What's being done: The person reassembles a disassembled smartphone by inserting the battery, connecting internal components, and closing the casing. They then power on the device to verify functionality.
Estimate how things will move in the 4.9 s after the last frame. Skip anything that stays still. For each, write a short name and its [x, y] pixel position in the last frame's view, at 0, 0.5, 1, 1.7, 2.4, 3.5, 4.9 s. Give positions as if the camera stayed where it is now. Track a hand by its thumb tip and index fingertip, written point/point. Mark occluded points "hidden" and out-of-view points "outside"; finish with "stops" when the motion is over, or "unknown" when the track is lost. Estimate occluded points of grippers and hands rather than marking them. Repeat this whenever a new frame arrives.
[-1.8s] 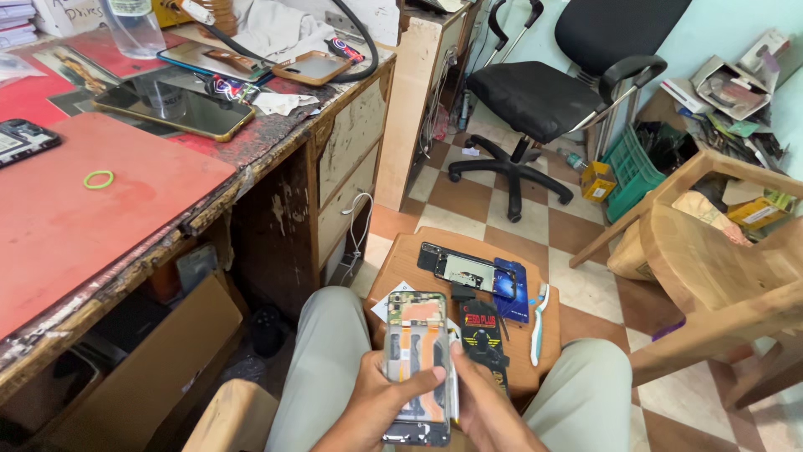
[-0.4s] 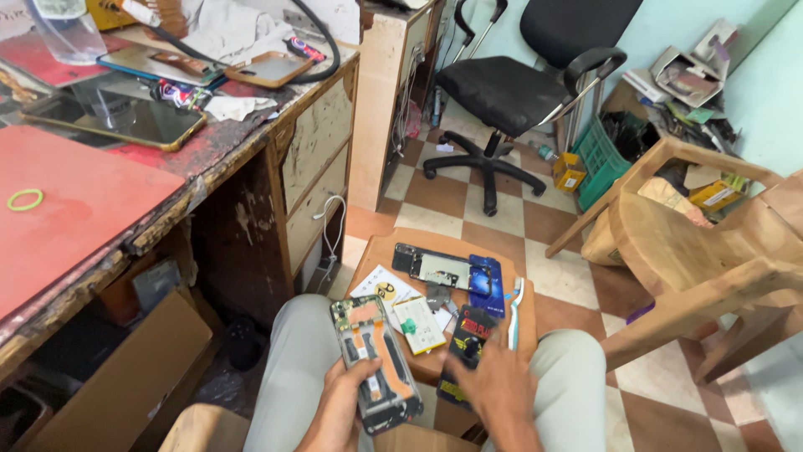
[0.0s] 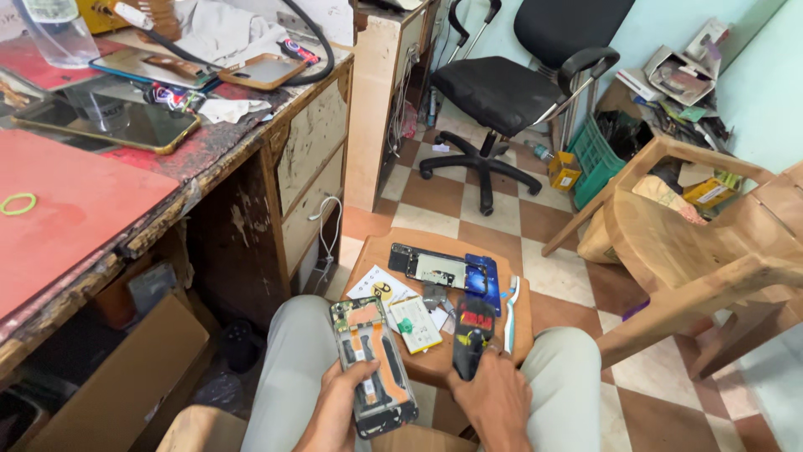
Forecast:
opened smartphone chassis: [374, 367] [375, 373] [387, 358] [389, 357] [386, 365] stops
black pack with red and yellow print: [473, 336] [497, 302] [491, 306] stops
small dark scraper blade: hidden [472, 356] hidden hidden [383, 340] [380, 341] [379, 345]
left hand: [370, 363]/[379, 351] [368, 360]/[381, 355] [375, 351]/[391, 350] [372, 348]/[393, 352] [382, 358]/[383, 326] [369, 351]/[380, 323] [368, 351]/[378, 331]
right hand: [451, 369]/[486, 357] [484, 320]/[512, 310] [470, 362]/[472, 357] [472, 357]/[481, 355] [387, 343]/[391, 330] [386, 351]/[387, 334] [386, 357]/[384, 339]

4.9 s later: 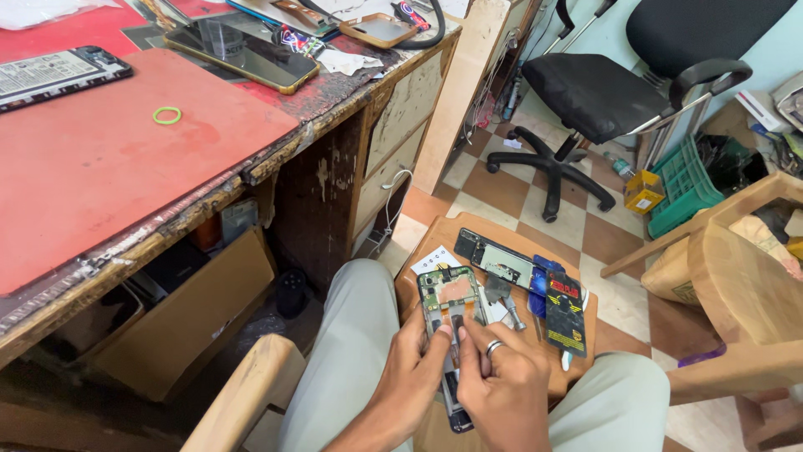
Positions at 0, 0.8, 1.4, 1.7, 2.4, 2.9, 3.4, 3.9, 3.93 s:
opened smartphone chassis: [458, 345] [451, 343] [450, 341] [450, 340] [445, 335] stops
small dark scraper blade: [458, 323] [455, 333] [456, 343] [458, 347] [457, 358] [456, 363] [456, 369] hidden hidden
left hand: [448, 326]/[456, 309] [442, 321]/[451, 306] [440, 322]/[450, 311] [439, 319]/[447, 308] [434, 316]/[444, 307] [429, 313]/[440, 296] stops
right hand: [466, 335]/[466, 317] [463, 344]/[464, 327] [465, 356]/[465, 337] [467, 360]/[465, 342] [467, 368]/[466, 351] [465, 377]/[462, 355] [466, 383]/[464, 358] [466, 389]/[463, 367] [467, 389]/[463, 368]

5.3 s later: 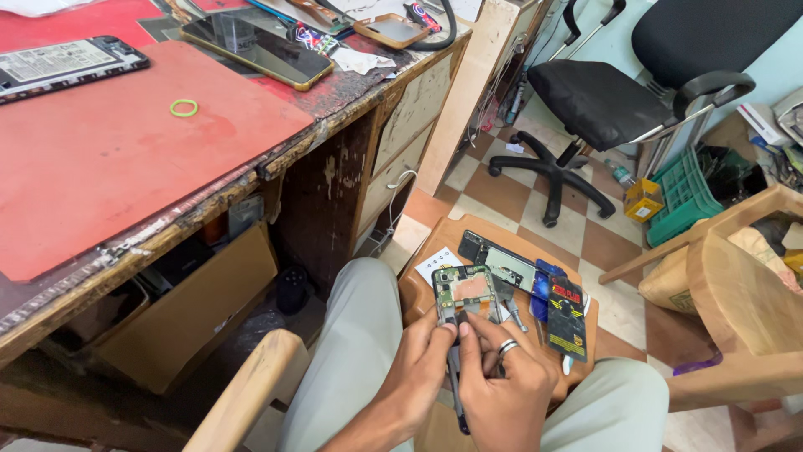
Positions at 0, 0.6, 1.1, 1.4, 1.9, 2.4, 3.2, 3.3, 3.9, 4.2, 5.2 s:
opened smartphone chassis: [473, 344] [470, 345] [467, 347] [467, 348] [462, 342] [467, 342] [456, 335] stops
small dark scraper blade: [462, 319] [458, 326] [458, 337] [458, 339] [457, 348] [465, 362] [453, 367] [455, 366] [450, 368] [446, 374] [447, 384]
left hand: [451, 325]/[474, 325] [446, 326]/[466, 330] [445, 325]/[464, 328] [444, 325]/[463, 331] [439, 322]/[459, 319] [443, 316]/[462, 321] [452, 314]/[454, 299] [455, 326]/[456, 306] stops
right hand: [466, 326]/[470, 314] [465, 337]/[465, 324] [467, 348]/[467, 329] [466, 350]/[466, 333] [465, 360]/[467, 344] [473, 370]/[476, 357] [458, 381]/[462, 359] [460, 379]/[463, 360] [458, 377]/[459, 363] [458, 385]/[457, 368] [457, 395]/[453, 377]

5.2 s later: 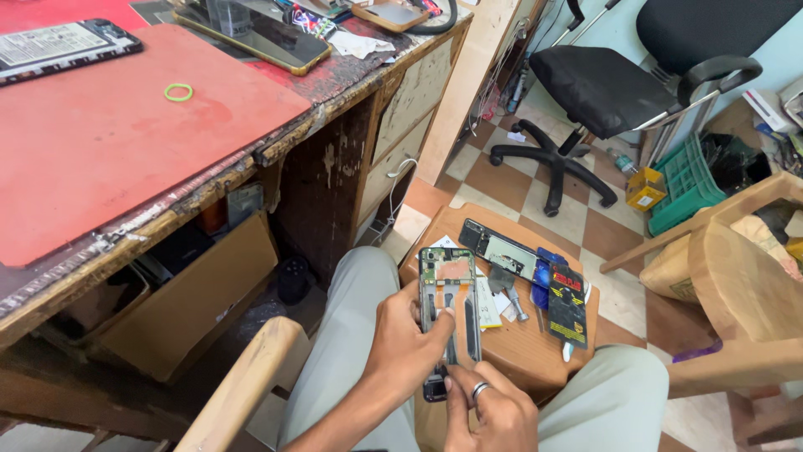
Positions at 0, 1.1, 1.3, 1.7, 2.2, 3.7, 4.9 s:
opened smartphone chassis: [449, 323] [477, 357] [478, 353] [472, 359] stops
small dark scraper blade: [444, 370] hidden hidden hidden hidden [491, 338] [473, 338]
left hand: [448, 311]/[451, 297] [472, 344]/[484, 314] [463, 335]/[475, 310] [459, 342]/[473, 318] [460, 347]/[469, 318] [463, 335]/[460, 306] [462, 338]/[445, 295]
right hand: [454, 381]/[450, 363] [508, 335]/[515, 321] [510, 333]/[512, 316] [475, 340]/[472, 326] [477, 343]/[471, 326] [495, 355]/[507, 333] [477, 347]/[485, 334]

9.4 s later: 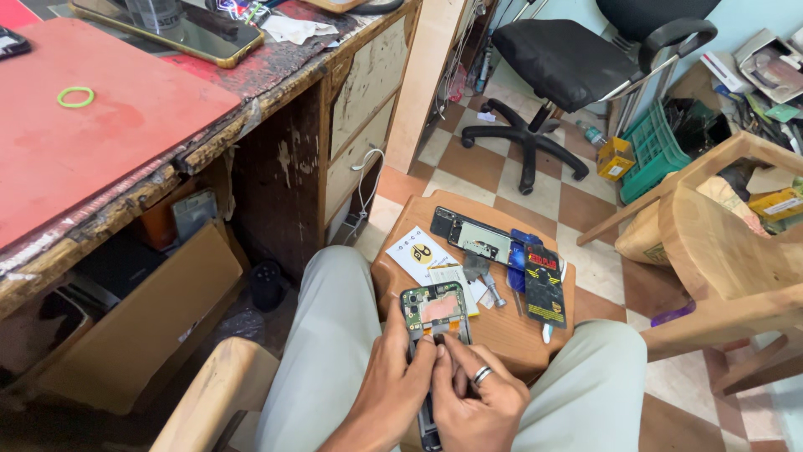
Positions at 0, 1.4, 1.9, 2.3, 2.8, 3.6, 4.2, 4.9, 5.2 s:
small dark scraper blade: [439, 339] [441, 334] [440, 337] [438, 343] [437, 348] [437, 356] [494, 322] stops
left hand: [430, 337]/[404, 290] [432, 335]/[440, 299] [435, 337]/[440, 299] [428, 340]/[436, 298] [423, 337]/[431, 298] [422, 335]/[430, 297] [423, 329]/[439, 304] [430, 342]/[443, 309] [431, 343]/[448, 311]
right hand: [445, 350]/[448, 332] [445, 344]/[451, 329] [449, 346]/[452, 329] [447, 355]/[446, 335] [446, 358]/[445, 340] [445, 363]/[445, 346] [497, 324]/[504, 326] [449, 352]/[448, 336] [446, 347]/[447, 334]

